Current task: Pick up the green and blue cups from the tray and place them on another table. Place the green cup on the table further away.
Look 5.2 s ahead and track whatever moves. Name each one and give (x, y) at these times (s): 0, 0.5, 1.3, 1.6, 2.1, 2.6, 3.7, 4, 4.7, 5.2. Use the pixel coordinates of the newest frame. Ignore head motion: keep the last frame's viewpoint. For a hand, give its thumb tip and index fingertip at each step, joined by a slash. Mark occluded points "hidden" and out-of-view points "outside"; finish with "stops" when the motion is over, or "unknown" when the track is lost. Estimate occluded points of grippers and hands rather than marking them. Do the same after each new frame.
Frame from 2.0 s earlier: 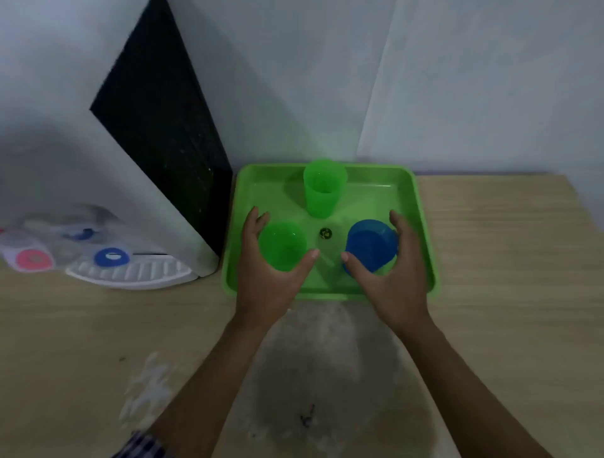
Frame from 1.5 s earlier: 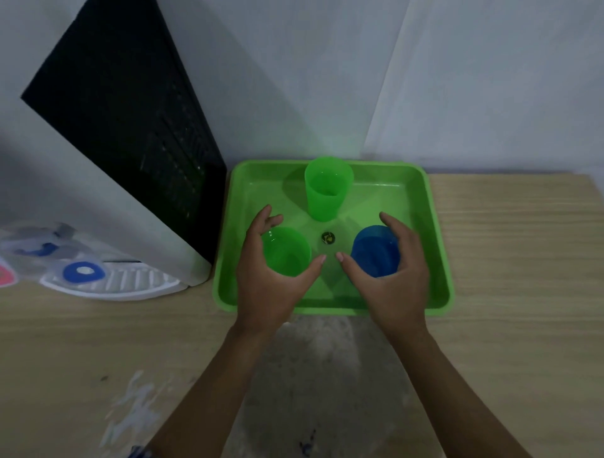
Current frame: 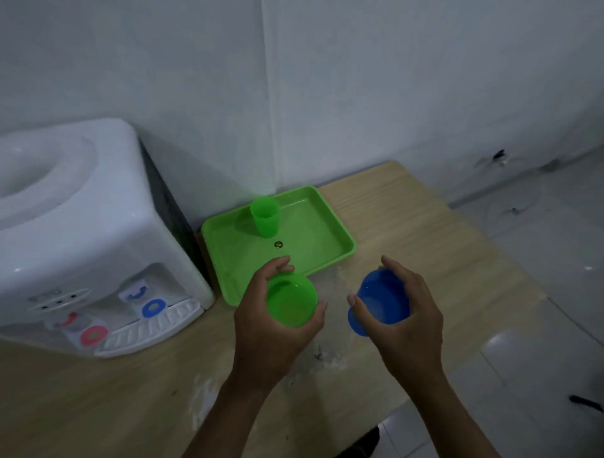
green plastic cup: (291, 300) (437, 345) outside outside outside outside outside outside outside outside
blue plastic cup: (381, 299) (553, 388) outside outside outside outside outside outside outside outside
left hand: (326, 306)/(291, 261) (482, 377)/(455, 302) outside outside outside outside outside outside outside outside
right hand: (351, 304)/(381, 260) (526, 387)/(576, 342) outside outside outside outside outside outside outside outside

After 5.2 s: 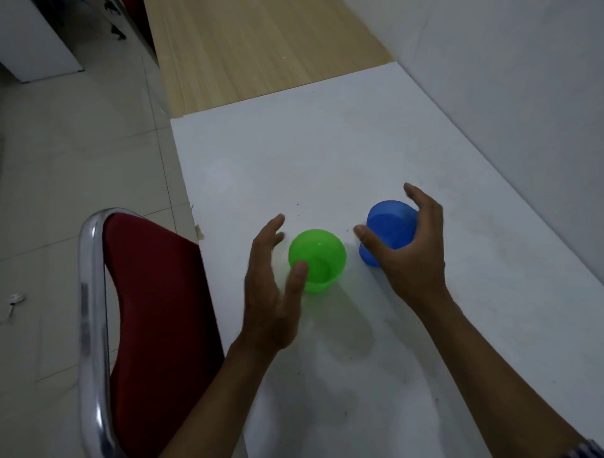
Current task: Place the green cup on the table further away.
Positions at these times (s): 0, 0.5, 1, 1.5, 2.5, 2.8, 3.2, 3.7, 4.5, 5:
green plastic cup: (317, 260) (317, 260) (315, 258) (335, 278) hidden hidden hidden outside outside outside
left hand: (303, 256)/(279, 220) (290, 292)/(265, 257) (304, 299)/(282, 259) (304, 302)/(284, 261) unknown
right hand: (362, 228)/(405, 190) (323, 316)/(357, 267) (280, 274)/(324, 221) (295, 294)/(339, 244) unknown

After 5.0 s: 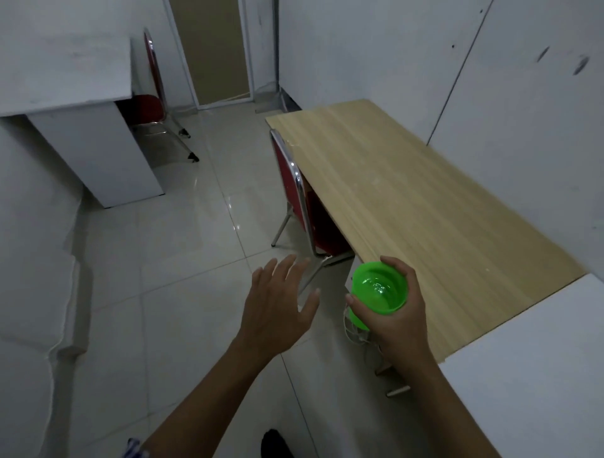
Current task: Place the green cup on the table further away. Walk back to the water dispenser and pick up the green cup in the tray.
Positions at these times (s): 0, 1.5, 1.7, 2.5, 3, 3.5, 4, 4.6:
green plastic cup: (377, 291) (387, 187) (384, 184) (369, 162) (367, 162) (367, 162) (367, 162) hidden
left hand: (317, 291)/(303, 264) (355, 183)/(348, 174) (356, 181)/(348, 169) (359, 181)/(349, 167) (358, 180)/(349, 166) (354, 190)/(347, 178) (306, 253)/(293, 252) (179, 343)/(163, 338)
right hand: (346, 302)/(377, 263) (371, 178)/(388, 162) (370, 173)/(385, 160) (357, 154)/(371, 143) (359, 154)/(380, 140) (365, 187)/(379, 177) (326, 225)/(333, 217) (218, 289)/(211, 277)

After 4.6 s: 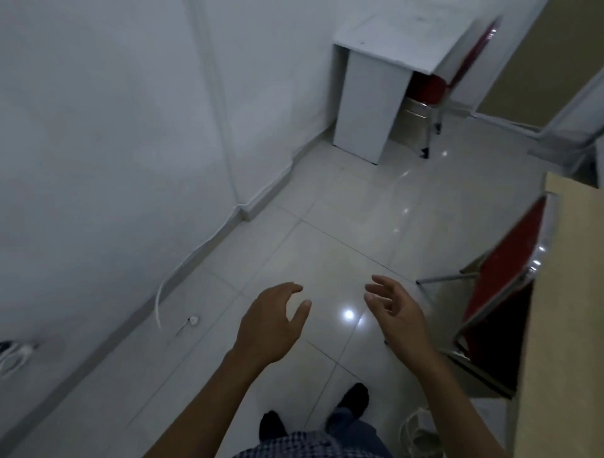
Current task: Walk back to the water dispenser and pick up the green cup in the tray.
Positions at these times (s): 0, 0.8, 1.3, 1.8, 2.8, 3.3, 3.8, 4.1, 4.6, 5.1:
left hand: (307, 301)/(301, 283) (177, 351)/(163, 340) outside outside unknown
right hand: (367, 296)/(370, 279) (225, 290)/(216, 280) (132, 390)/(117, 382) outside unknown

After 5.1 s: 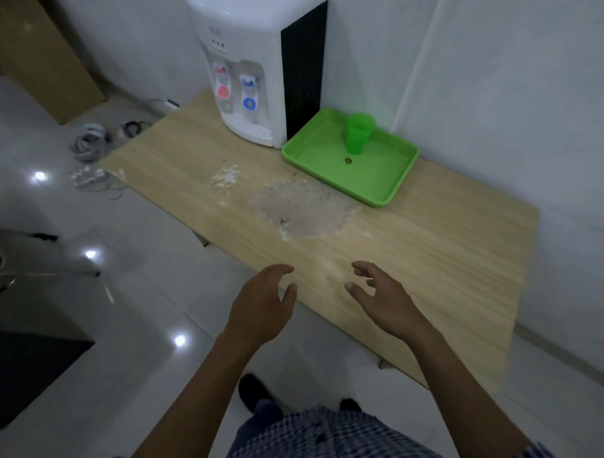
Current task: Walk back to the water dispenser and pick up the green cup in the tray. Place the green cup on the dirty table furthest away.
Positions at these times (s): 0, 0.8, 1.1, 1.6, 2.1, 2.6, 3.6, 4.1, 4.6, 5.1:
green plastic cup: (359, 133) (359, 133) (359, 133) (359, 133) (359, 133) (361, 129) (350, 150) (308, 200) (316, 318) outside
left hand: (294, 284)/(291, 266) (279, 203)/(283, 191) (294, 203)/(299, 191) (300, 203)/(299, 182) (301, 203)/(301, 181) (301, 204)/(301, 182) (297, 202)/(300, 182) (259, 206)/(276, 197) (288, 265)/(310, 253) (387, 438)/(414, 405)
right hand: (348, 282)/(352, 262) (315, 208)/(327, 197) (327, 188)/(339, 180) (337, 154)/(356, 146) (343, 130)/(378, 129) (342, 119)/(371, 116) (329, 134)/(361, 133) (284, 180)/(322, 178) (295, 281)/(343, 302) outside

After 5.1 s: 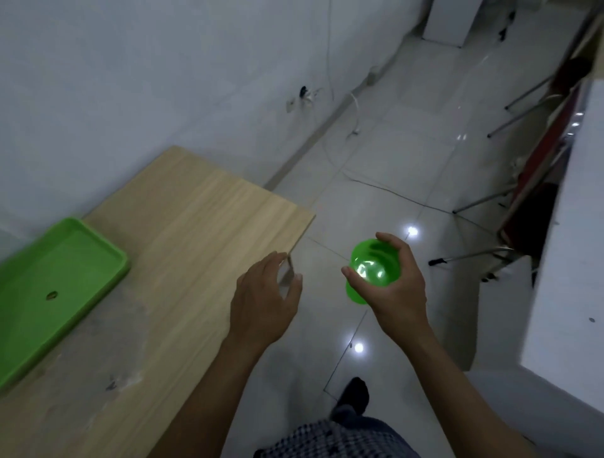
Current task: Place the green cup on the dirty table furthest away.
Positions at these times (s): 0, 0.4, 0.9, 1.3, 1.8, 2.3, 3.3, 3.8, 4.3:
green plastic cup: (373, 267) (457, 226) (471, 160) (466, 105) (495, 58) (514, 17) outside outside outside
left hand: (299, 275)/(283, 255) (382, 218)/(369, 199) (407, 149)/(396, 137) (408, 102)/(402, 94) (443, 60)/(436, 55) (469, 23)/(462, 20) outside outside outside
right hand: (343, 272)/(373, 237) (428, 225)/(461, 197) (446, 155)/(478, 136) (446, 98)/(476, 83) (478, 51)/(502, 42) (498, 12)/(520, 1) outside outside outside

